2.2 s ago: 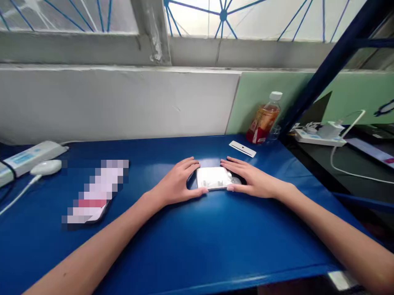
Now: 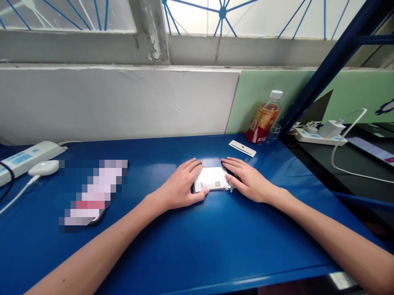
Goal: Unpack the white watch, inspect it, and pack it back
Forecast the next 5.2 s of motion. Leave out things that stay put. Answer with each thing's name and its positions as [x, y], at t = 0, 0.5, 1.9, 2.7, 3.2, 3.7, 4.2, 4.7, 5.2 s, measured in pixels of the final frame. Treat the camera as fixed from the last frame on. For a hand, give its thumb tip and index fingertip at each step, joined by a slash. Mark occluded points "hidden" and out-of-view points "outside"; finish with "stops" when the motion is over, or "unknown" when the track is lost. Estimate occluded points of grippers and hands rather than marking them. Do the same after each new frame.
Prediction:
white wristwatch: hidden hidden [228, 171] [234, 170] [243, 156] [248, 157] [249, 151] [215, 145] [215, 155]
clear plastic watch pouch with white card and round tag: [212, 179] [212, 178] [210, 174] [210, 175] [210, 175] [210, 179] [211, 180] [196, 169] [196, 169]
left hand: [207, 191]/[206, 168] [205, 192]/[205, 169] [207, 184]/[205, 168] [208, 186]/[205, 170] [208, 186]/[205, 170] [208, 191]/[207, 171] [210, 194]/[208, 167] [222, 165]/[232, 175] [222, 170]/[236, 181]
right hand: [226, 177]/[220, 166] [230, 173]/[219, 165] [234, 176]/[227, 170] [233, 177]/[227, 170] [239, 157]/[238, 160] [248, 148]/[242, 159] [249, 144]/[231, 138] [211, 128]/[203, 130] [212, 140]/[194, 150]

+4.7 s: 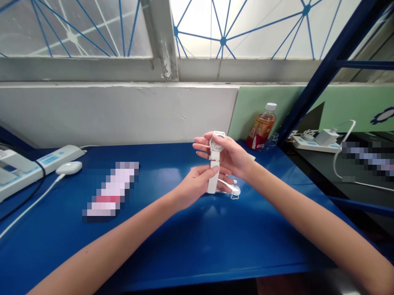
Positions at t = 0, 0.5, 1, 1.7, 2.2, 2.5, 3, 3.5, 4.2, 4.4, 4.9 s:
white wristwatch: [215, 149] [216, 158] [215, 155] stops
left hand: [222, 166]/[231, 175] [222, 172]/[235, 181] [219, 169]/[231, 178] [219, 174]/[231, 181] [218, 173]/[232, 179] [218, 174]/[232, 179] [218, 175]/[231, 179] [220, 172]/[232, 180] stops
right hand: [212, 135]/[206, 137] [214, 145]/[198, 153] [217, 144]/[201, 150] [221, 140]/[200, 152] [219, 142]/[200, 150] [218, 143]/[199, 151] [228, 134]/[200, 151] [226, 136]/[201, 150] [221, 140]/[204, 143] [221, 140]/[203, 146] [218, 146]/[204, 147]

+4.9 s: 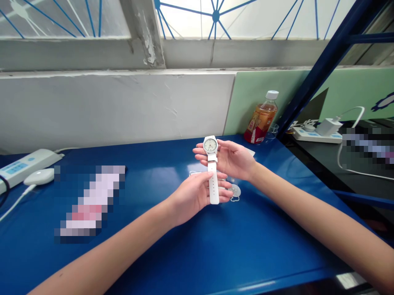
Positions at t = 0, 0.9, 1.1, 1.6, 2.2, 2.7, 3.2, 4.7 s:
left hand: [216, 172]/[227, 179] [221, 176]/[233, 183] [225, 178]/[235, 188] [227, 181]/[236, 184] [221, 177]/[235, 182] [222, 180]/[237, 183] [219, 180]/[235, 182] [227, 179]/[223, 177]
right hand: [215, 143]/[199, 146] [212, 144]/[200, 145] [209, 152]/[198, 146] [208, 153]/[197, 150] [217, 136]/[197, 148] [220, 133]/[197, 149] [222, 132]/[198, 148] [209, 147]/[216, 151]

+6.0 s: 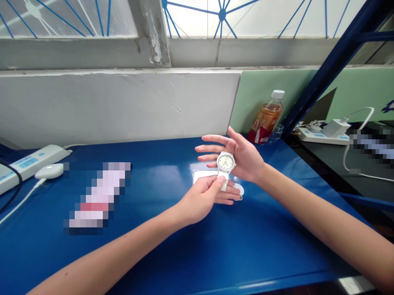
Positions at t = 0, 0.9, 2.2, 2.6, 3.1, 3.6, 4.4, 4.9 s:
white wristwatch: [226, 163] [227, 170] [228, 176] [227, 175] [224, 177] hidden hidden hidden
clear plastic watch pouch with white card and round tag: [204, 174] [220, 186] [214, 178] stops
left hand: [233, 174]/[237, 185] [217, 180]/[223, 171] [215, 189]/[216, 169] stops
right hand: [226, 126]/[204, 140] [233, 174]/[228, 166] [233, 175]/[235, 175] [236, 179]/[231, 178] [229, 180]/[225, 180] [237, 180]/[230, 180] [230, 191]/[221, 163] [234, 177]/[226, 168]

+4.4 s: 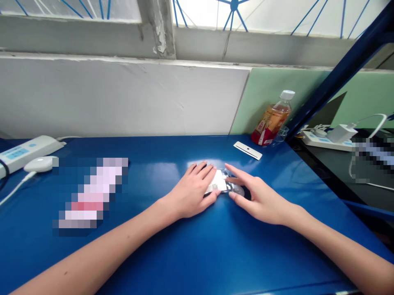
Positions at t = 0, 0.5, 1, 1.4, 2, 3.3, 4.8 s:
left hand: [219, 192]/[219, 172] [219, 193]/[218, 171] [219, 193]/[218, 171] [219, 193]/[218, 171] [219, 193]/[219, 172] [222, 198]/[219, 172] [221, 204]/[219, 171]
right hand: [232, 193]/[224, 164] [237, 179]/[229, 169] [231, 189]/[221, 180] [232, 190]/[220, 180] [229, 194]/[220, 184] [237, 178]/[227, 173] [230, 202]/[222, 167]

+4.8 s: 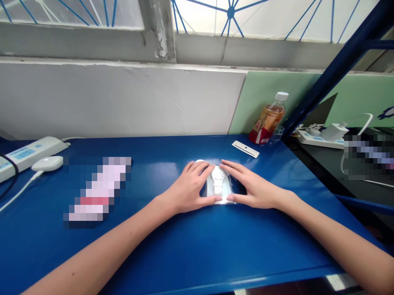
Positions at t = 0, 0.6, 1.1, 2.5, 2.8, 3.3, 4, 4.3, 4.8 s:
white wristwatch: [218, 178] [215, 175] [215, 175] [211, 174] [215, 175] stops
clear plastic watch pouch with white card and round tag: [219, 185] [216, 181] [216, 182] [212, 181] stops
left hand: [220, 200]/[218, 168] [213, 200]/[210, 164] [211, 200]/[207, 165] [205, 194]/[204, 162] [195, 178]/[205, 167] [207, 189]/[205, 165] [205, 188]/[204, 166] [205, 189]/[204, 168] [207, 187]/[207, 170]

